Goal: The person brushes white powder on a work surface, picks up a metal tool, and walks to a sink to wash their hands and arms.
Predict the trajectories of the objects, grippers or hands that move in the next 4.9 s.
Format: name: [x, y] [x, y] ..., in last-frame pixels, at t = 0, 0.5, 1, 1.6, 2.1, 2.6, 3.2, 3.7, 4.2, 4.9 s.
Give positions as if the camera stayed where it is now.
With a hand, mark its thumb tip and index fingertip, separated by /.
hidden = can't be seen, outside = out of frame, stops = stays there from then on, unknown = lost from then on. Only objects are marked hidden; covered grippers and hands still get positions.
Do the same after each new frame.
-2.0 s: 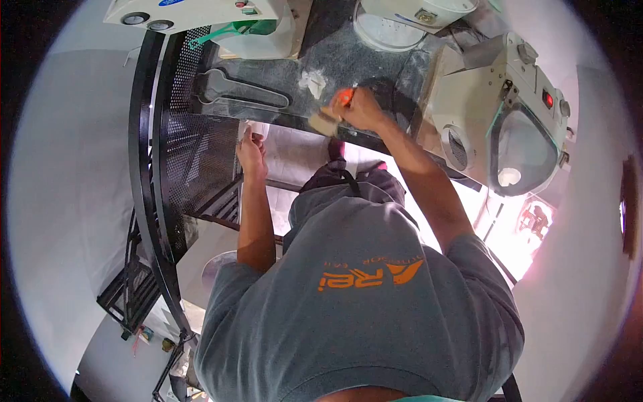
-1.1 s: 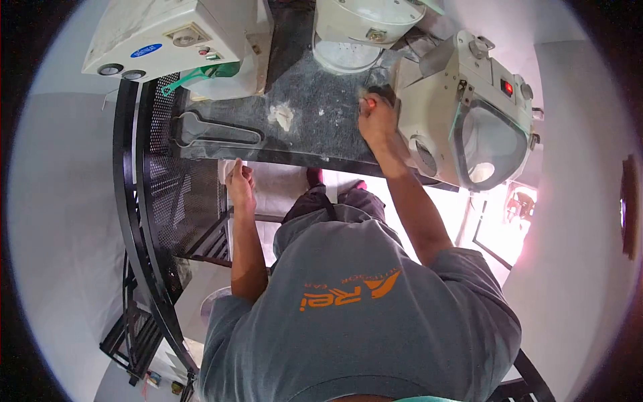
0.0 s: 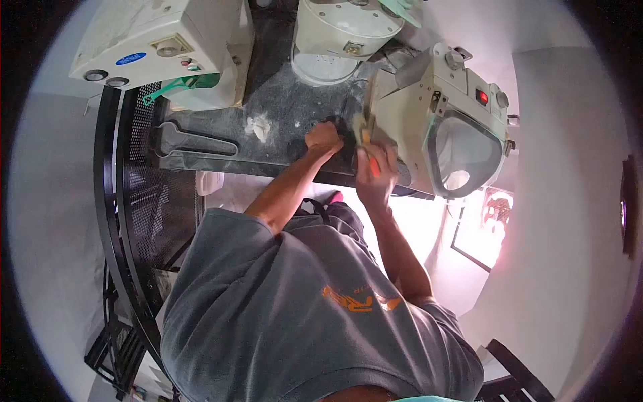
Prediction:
orange-handled paintbrush: [367, 142] [359, 85] [361, 132] [363, 109] [369, 75] [360, 90] [362, 103] [331, 120] [311, 105] [339, 106]
black cable: [337, 125] [337, 113] [315, 142] [321, 140] [323, 147] [325, 144] [321, 145] [313, 141] [310, 160] [303, 155]
left hand: [341, 139]/[330, 134] [337, 138]/[328, 134] [329, 157]/[322, 163] [333, 159]/[324, 165] [337, 168]/[326, 173] [338, 163]/[329, 170] [333, 162]/[321, 168] [331, 165]/[320, 173] [324, 169]/[314, 175] [323, 170]/[312, 179]
right hand: [364, 151]/[368, 147] [360, 93]/[364, 82] [358, 131]/[363, 124] [357, 118]/[359, 114] [368, 80]/[372, 71] [358, 96]/[358, 88] [357, 111]/[358, 102] [330, 129]/[330, 120] [314, 111]/[313, 103] [340, 113]/[341, 108]

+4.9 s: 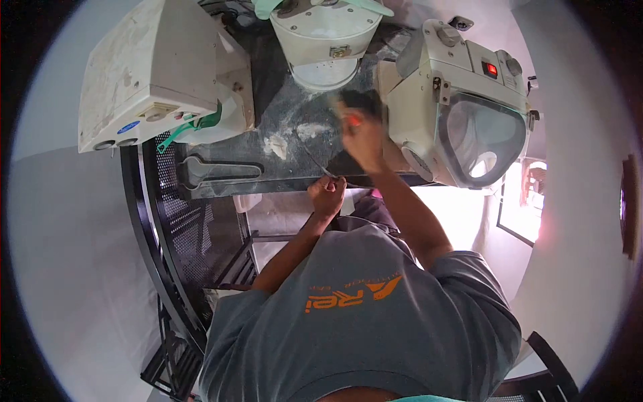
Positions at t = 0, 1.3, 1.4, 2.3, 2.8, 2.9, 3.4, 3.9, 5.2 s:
orange-handled paintbrush: [345, 113] [299, 114] [290, 129] [366, 121] [343, 111] [327, 115] [260, 67] [269, 84] [300, 112]
black cable: [321, 167] [323, 170] [323, 172] [323, 169] [322, 166] [321, 167] [321, 172] [325, 172] [324, 182]
left hand: [344, 178]/[335, 188] [342, 183]/[337, 190] [343, 182]/[337, 190] [343, 179]/[336, 187] [341, 177]/[335, 184] [341, 179]/[333, 188] [339, 184]/[334, 192] [341, 186]/[336, 193] [341, 196]/[337, 200]
right hand: [347, 120]/[347, 113] [305, 119]/[299, 117] [300, 133]/[295, 132] [364, 122]/[365, 123] [337, 117]/[338, 112] [326, 117]/[326, 111] [264, 71]/[261, 65] [273, 88]/[270, 84] [304, 113]/[303, 109]

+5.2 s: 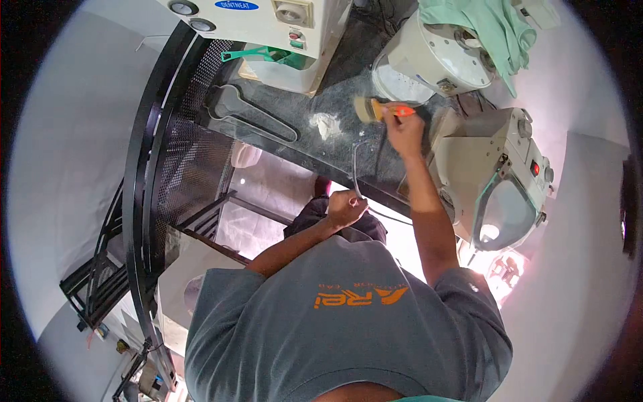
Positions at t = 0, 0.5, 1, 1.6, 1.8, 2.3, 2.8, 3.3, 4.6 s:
orange-handled paintbrush: [380, 110] [333, 115] [342, 116] [353, 116] [393, 106] [437, 189] [443, 251] [454, 251] [398, 193]
black cable: [356, 181] [353, 182] [357, 179] [357, 177] [361, 174] [408, 143] [418, 147] [435, 150] [444, 150]
left hand: [365, 201]/[359, 203] [365, 202]/[355, 204] [367, 198]/[358, 201] [367, 197]/[359, 199] [369, 191]/[362, 194] [398, 161]/[389, 156] [408, 152]/[397, 155] [418, 145]/[413, 152] [431, 139]/[425, 146]
right hand: [383, 113]/[384, 109] [337, 110]/[339, 108] [348, 114]/[347, 110] [353, 116]/[353, 109] [392, 106]/[397, 104] [431, 201]/[439, 198] [450, 262]/[447, 260] [454, 253]/[450, 258] [402, 192]/[400, 199]

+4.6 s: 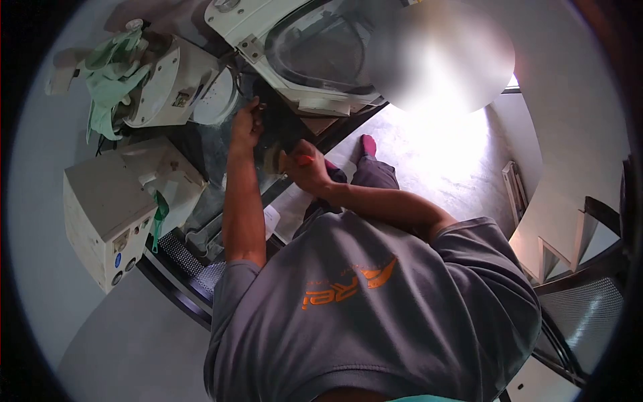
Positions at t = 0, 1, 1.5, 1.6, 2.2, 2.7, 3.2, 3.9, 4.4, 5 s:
orange-handled paintbrush: [286, 160] [251, 170] [240, 196] [234, 195] [225, 211] [211, 179] [229, 186] [205, 183] [213, 206] [239, 161]
black cable: [256, 96] hidden hidden hidden [259, 144] stops
left hand: [255, 97]/[261, 105] [194, 181]/[202, 181] [243, 254]/[247, 253] [243, 253]/[248, 252] [250, 254]/[254, 252] [251, 250]/[255, 248] [249, 249]/[254, 248] [253, 251]/[260, 249] [259, 259]/[265, 256] [243, 236]/[252, 232]
right hand: [286, 156]/[296, 158] [253, 165]/[252, 159] [237, 195]/[235, 192] [229, 194]/[229, 189] [219, 208]/[218, 201] [214, 180]/[208, 180] [233, 187]/[229, 184] [212, 183]/[208, 181] [218, 202]/[213, 208] [242, 158]/[241, 154]

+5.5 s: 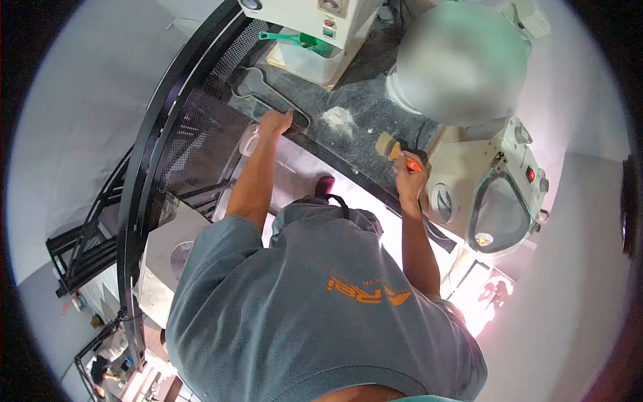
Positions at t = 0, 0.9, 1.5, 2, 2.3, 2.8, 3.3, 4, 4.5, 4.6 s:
orange-handled paintbrush: [397, 154] [281, 87] [307, 95] [292, 102] [240, 82] [306, 120] [310, 96] [327, 119] [291, 84] [315, 95]
metal tongs: [268, 97] [240, 102] [232, 112] [225, 123] [222, 122] [227, 119] [240, 122] [250, 121] [258, 119] [259, 117]
left hand: [289, 113]/[279, 120] [238, 114]/[241, 129] [230, 126]/[238, 136] [224, 136]/[232, 149] [221, 138]/[229, 149] [226, 133]/[236, 144] [240, 138]/[248, 147] [251, 137]/[258, 148] [259, 134]/[262, 148] [261, 133]/[264, 147]
right hand: [402, 154]/[402, 154] [285, 88]/[288, 88] [312, 100]/[313, 100] [295, 101]/[297, 103] [245, 81]/[248, 82] [310, 120]/[311, 120] [319, 100]/[319, 101] [338, 124]/[338, 124] [298, 86]/[300, 88] [324, 99]/[323, 100]

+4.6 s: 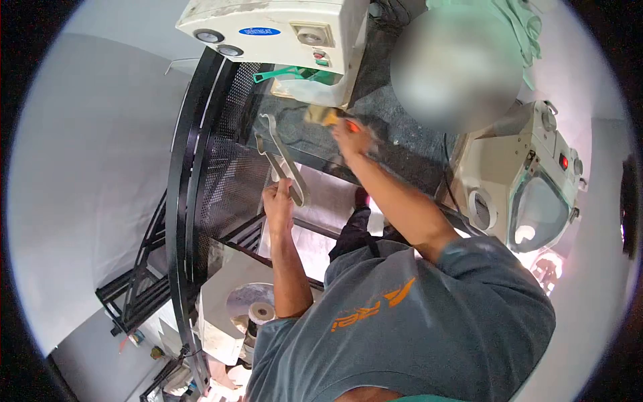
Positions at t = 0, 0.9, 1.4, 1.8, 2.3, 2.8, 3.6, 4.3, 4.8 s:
orange-handled paintbrush: [331, 119] [370, 127] [353, 137] [362, 137] [382, 64] [363, 135] [416, 141] [428, 167] [387, 150]
metal tongs: [280, 160] [282, 132] [286, 134] [292, 134] stops
left hand: [286, 180]/[292, 193] [286, 145]/[288, 159] [294, 148]/[295, 159] [300, 147]/[300, 156] [313, 148]/[311, 157] [313, 146]/[308, 154] [322, 156]/[320, 163] [321, 160]/[319, 169] [317, 171]/[315, 178]
right hand: [341, 121]/[340, 122] [382, 125]/[380, 126] [361, 127]/[363, 131] [370, 126]/[371, 129] [380, 68]/[387, 69] [372, 155]/[366, 140] [412, 147]/[417, 135] [421, 165]/[426, 163] [382, 147]/[387, 147]

